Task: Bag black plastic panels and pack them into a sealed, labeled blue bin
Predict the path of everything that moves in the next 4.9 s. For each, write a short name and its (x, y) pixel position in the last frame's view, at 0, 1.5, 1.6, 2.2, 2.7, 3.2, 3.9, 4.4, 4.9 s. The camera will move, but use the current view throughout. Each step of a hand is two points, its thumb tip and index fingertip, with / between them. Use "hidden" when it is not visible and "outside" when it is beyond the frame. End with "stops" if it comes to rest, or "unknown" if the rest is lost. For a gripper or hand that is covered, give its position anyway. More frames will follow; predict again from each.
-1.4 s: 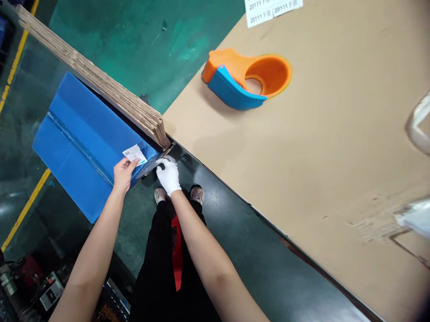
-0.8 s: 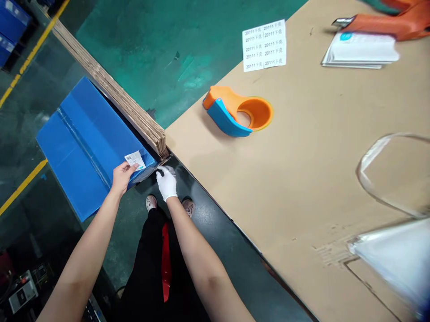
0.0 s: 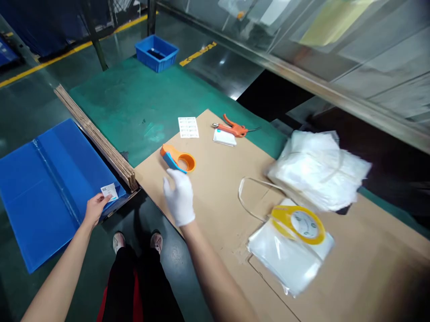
white label card with teal sticker: (110, 192) (182, 163) stops
orange and blue tape dispenser: (177, 160) (239, 270) (237, 271) (225, 292) (207, 297) (205, 286) (200, 264) (199, 262) (210, 219)
small piece of clear tape: hidden hidden hidden hidden hidden hidden hidden (206, 234) (194, 224)
left hand: (112, 194)/(110, 195) (180, 166)/(179, 157) (192, 182)/(193, 176) (223, 284)/(236, 275) (224, 289)/(219, 293) (214, 266)/(209, 264) (203, 235)/(199, 238) (201, 231)/(201, 237) (236, 273)/(237, 273)
right hand: (160, 185)/(156, 178) (237, 288)/(232, 289) (234, 286)/(232, 288) outside/(210, 297) outside/(198, 298) outside/(200, 293) (199, 291)/(208, 293) (200, 285)/(208, 294) unknown

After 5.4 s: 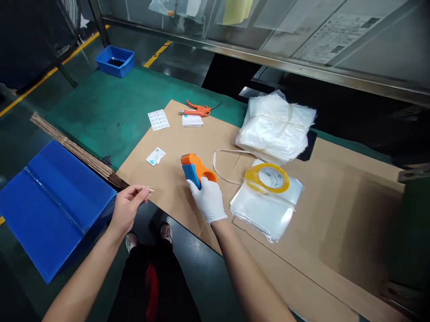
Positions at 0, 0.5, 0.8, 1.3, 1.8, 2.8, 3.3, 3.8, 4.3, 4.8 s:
orange and blue tape dispenser: (196, 171) (195, 150) (198, 153) stops
small piece of clear tape: (149, 191) (143, 194) (141, 201) (135, 213) (131, 207) (124, 197) (125, 197) (126, 197) (124, 197) hidden
left hand: (150, 188)/(150, 192) (138, 195)/(139, 201) (139, 198)/(138, 204) (130, 212)/(132, 209) (123, 199)/(110, 184) (121, 197)/(110, 184) (121, 197)/(111, 184) (121, 197)/(111, 184) (122, 197)/(110, 184) (117, 212)/(115, 204)
right hand: (189, 180)/(197, 186) (187, 157)/(192, 156) (148, 188)/(143, 193) (139, 210)/(139, 217) (134, 208)/(133, 211) (126, 194)/(125, 197) unknown

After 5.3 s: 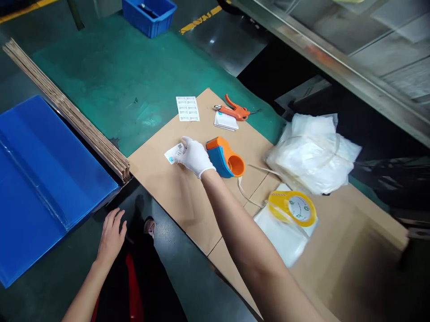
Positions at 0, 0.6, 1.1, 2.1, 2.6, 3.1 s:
white label card with teal sticker: (175, 153) (177, 178) (225, 277) hidden hidden hidden
left hand: (124, 221)/(125, 211) (163, 205)/(156, 192) (225, 280)/(202, 262) unknown
right hand: (176, 159)/(183, 138) (174, 178)/(175, 178) outside/(240, 319) unknown

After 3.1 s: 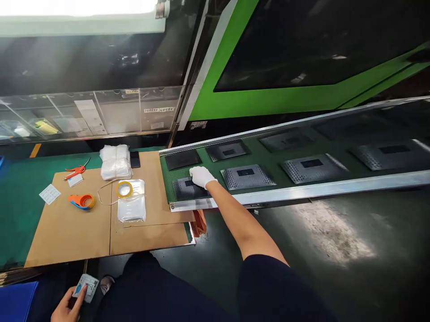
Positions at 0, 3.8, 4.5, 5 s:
orange and blue tape dispenser: (83, 202) (30, 228) (34, 227) (34, 227)
black plastic panel: (189, 188) hidden (120, 246) (120, 246)
right hand: (194, 177)/(190, 177) (21, 238)/(23, 239) outside outside

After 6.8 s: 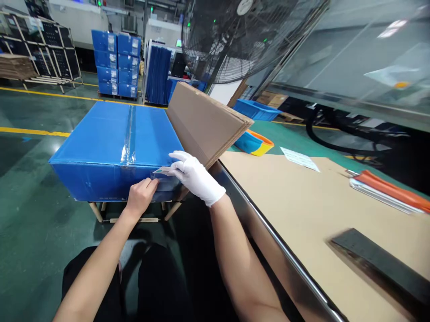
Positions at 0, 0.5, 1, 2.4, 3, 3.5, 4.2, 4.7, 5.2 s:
white label card with teal sticker: (163, 172) (162, 176) (158, 179) (164, 184) stops
left hand: (156, 184)/(158, 183) (156, 184)/(158, 182) (153, 183)/(153, 174) (156, 185)/(160, 180) (157, 188)/(160, 182) (162, 186)/(162, 183) (160, 189)/(163, 184) (162, 188)/(166, 183) (156, 184)/(159, 179)
right hand: (169, 169)/(168, 173) (169, 171)/(168, 173) (163, 174)/(165, 176) (175, 182)/(171, 182) (175, 184)/(168, 184) (181, 184)/(169, 180) (178, 180)/(175, 181) stops

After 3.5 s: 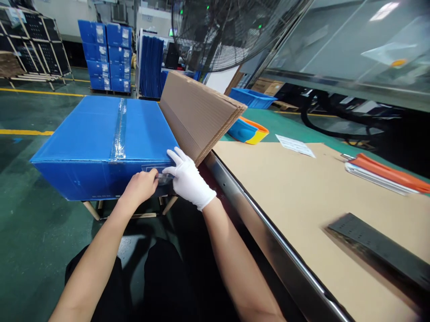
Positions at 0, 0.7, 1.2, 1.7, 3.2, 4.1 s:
left hand: (156, 180)/(156, 178) (153, 184)/(157, 178) (156, 182)/(160, 177) (149, 178)/(152, 173) (142, 189)/(140, 187) (144, 191)/(146, 190)
right hand: (175, 177)/(162, 174) (172, 173)/(169, 175) (174, 172)/(171, 175) (174, 171)/(170, 173) (153, 193)/(153, 184) (165, 176)/(160, 167)

